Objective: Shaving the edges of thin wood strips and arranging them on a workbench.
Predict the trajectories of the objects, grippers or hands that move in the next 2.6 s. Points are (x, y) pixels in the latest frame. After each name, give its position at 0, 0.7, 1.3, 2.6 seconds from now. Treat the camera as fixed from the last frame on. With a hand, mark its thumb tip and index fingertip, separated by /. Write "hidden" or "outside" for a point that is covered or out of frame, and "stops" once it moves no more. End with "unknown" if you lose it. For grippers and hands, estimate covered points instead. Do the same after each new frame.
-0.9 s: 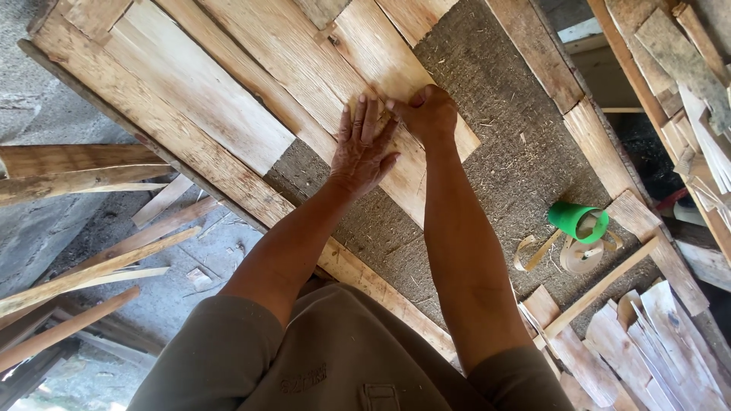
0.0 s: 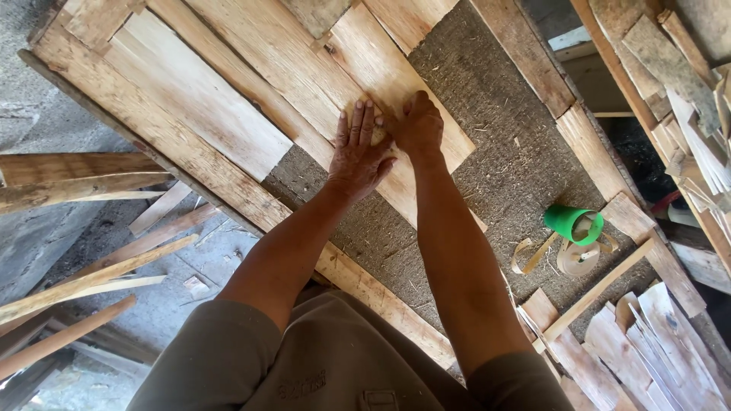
right hand: (380, 114)/(412, 103) (390, 102)/(410, 111) (383, 110)/(410, 109) (388, 106)/(411, 109)

